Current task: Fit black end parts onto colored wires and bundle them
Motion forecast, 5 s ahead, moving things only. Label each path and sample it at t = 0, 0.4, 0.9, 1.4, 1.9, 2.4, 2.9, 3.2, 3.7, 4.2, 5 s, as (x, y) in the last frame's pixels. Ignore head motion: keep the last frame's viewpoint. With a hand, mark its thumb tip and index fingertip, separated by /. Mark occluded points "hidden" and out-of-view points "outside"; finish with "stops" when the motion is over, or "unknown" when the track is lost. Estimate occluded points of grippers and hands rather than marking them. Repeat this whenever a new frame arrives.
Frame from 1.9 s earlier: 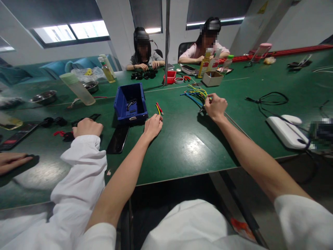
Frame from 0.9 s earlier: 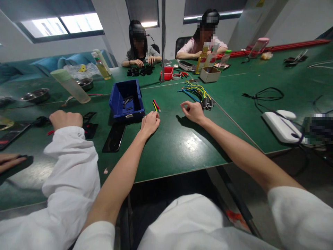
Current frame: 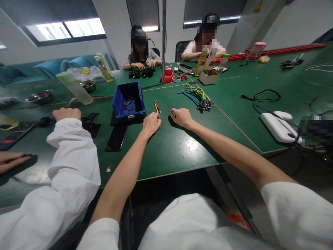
yellow-green wire: (156, 108) (156, 108) (156, 108) (156, 108) (156, 108) (156, 108) (155, 109) (156, 106) (166, 106) stops
left hand: (158, 120)/(160, 120) (159, 119)/(160, 119) (158, 119)/(160, 117) (156, 119)/(158, 117) (158, 119)/(158, 118) (159, 118)/(159, 115) (155, 116)/(156, 112) (154, 114)/(155, 112) (160, 115)/(161, 115) (154, 114)/(156, 113) (139, 109)/(140, 105)
right hand: (172, 114)/(172, 113) (172, 114)/(173, 114) (172, 115)/(172, 114) (173, 113)/(173, 113) (179, 109)/(179, 107) (175, 110)/(176, 110) (161, 110)/(164, 112) (162, 107)/(164, 111) (167, 102)/(166, 102) (169, 105)/(168, 100) (168, 105)/(169, 97)

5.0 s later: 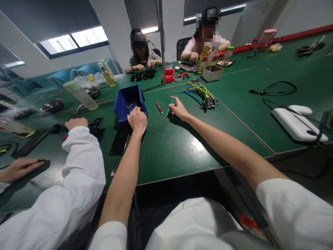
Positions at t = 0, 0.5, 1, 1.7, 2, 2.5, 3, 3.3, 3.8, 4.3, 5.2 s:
yellow-green wire: (169, 108) (169, 109) (170, 108) (171, 108) (171, 108) (171, 108) (171, 108) (171, 108) (174, 108) (176, 110) (177, 110)
left hand: (140, 113)/(142, 108) (141, 113)/(140, 105) (141, 115)/(142, 115) (141, 115)/(141, 110) (139, 114)/(139, 107) (140, 109)/(137, 106) (139, 106)/(138, 105) (138, 105)/(138, 106) stops

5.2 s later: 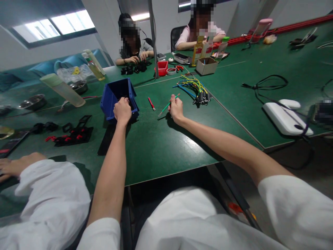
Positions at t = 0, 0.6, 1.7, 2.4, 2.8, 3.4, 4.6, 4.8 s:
yellow-green wire: (169, 106) (170, 102) (173, 100) (172, 99) (172, 98) (169, 100) stops
black end part: hidden (127, 103) (141, 108) (145, 109) (146, 109) (152, 109) stops
left hand: (126, 99)/(128, 102) (129, 103)/(130, 105) (144, 106)/(143, 108) (148, 109)/(147, 110) (149, 109)/(148, 110) (154, 111)/(153, 112) stops
right hand: (172, 92)/(169, 100) (166, 98)/(171, 101) (167, 98)/(166, 98) (168, 95)/(167, 102) (167, 95)/(167, 101) (165, 96)/(166, 102) (162, 98)/(163, 103) (162, 99)/(163, 104)

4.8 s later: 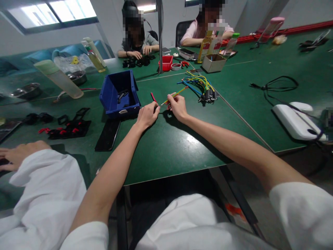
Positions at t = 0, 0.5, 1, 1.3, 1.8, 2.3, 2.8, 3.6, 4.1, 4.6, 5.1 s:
right hand: (167, 93)/(168, 100) (167, 93)/(168, 100) (166, 95)/(169, 97) (166, 96)/(169, 96) (166, 96)/(170, 96) (166, 98)/(169, 96) (167, 98)/(171, 96) stops

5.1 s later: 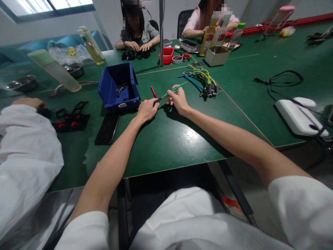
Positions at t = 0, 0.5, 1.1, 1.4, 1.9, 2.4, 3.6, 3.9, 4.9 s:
right hand: (166, 89)/(172, 88) (165, 89)/(171, 84) (166, 93)/(170, 86) (165, 93)/(170, 88) (164, 95)/(170, 89) (164, 95)/(170, 90) (161, 95)/(167, 94) (164, 92)/(168, 94) (172, 86)/(174, 89)

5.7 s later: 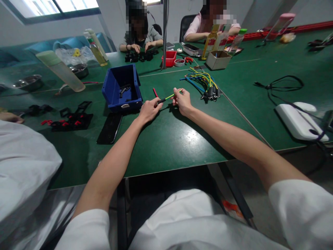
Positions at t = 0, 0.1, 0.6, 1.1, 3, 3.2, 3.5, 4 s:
yellow-green wire: (170, 97) (170, 96) (170, 97) (170, 96) (172, 91) (171, 90) stops
black end part: (161, 101) (161, 101) (161, 101) (161, 101) (165, 101) (166, 102) (169, 103) (172, 101)
right hand: (174, 86)/(177, 92) (174, 85)/(177, 92) (174, 85)/(177, 92) (175, 85)/(177, 91) (166, 97)/(170, 87) unknown

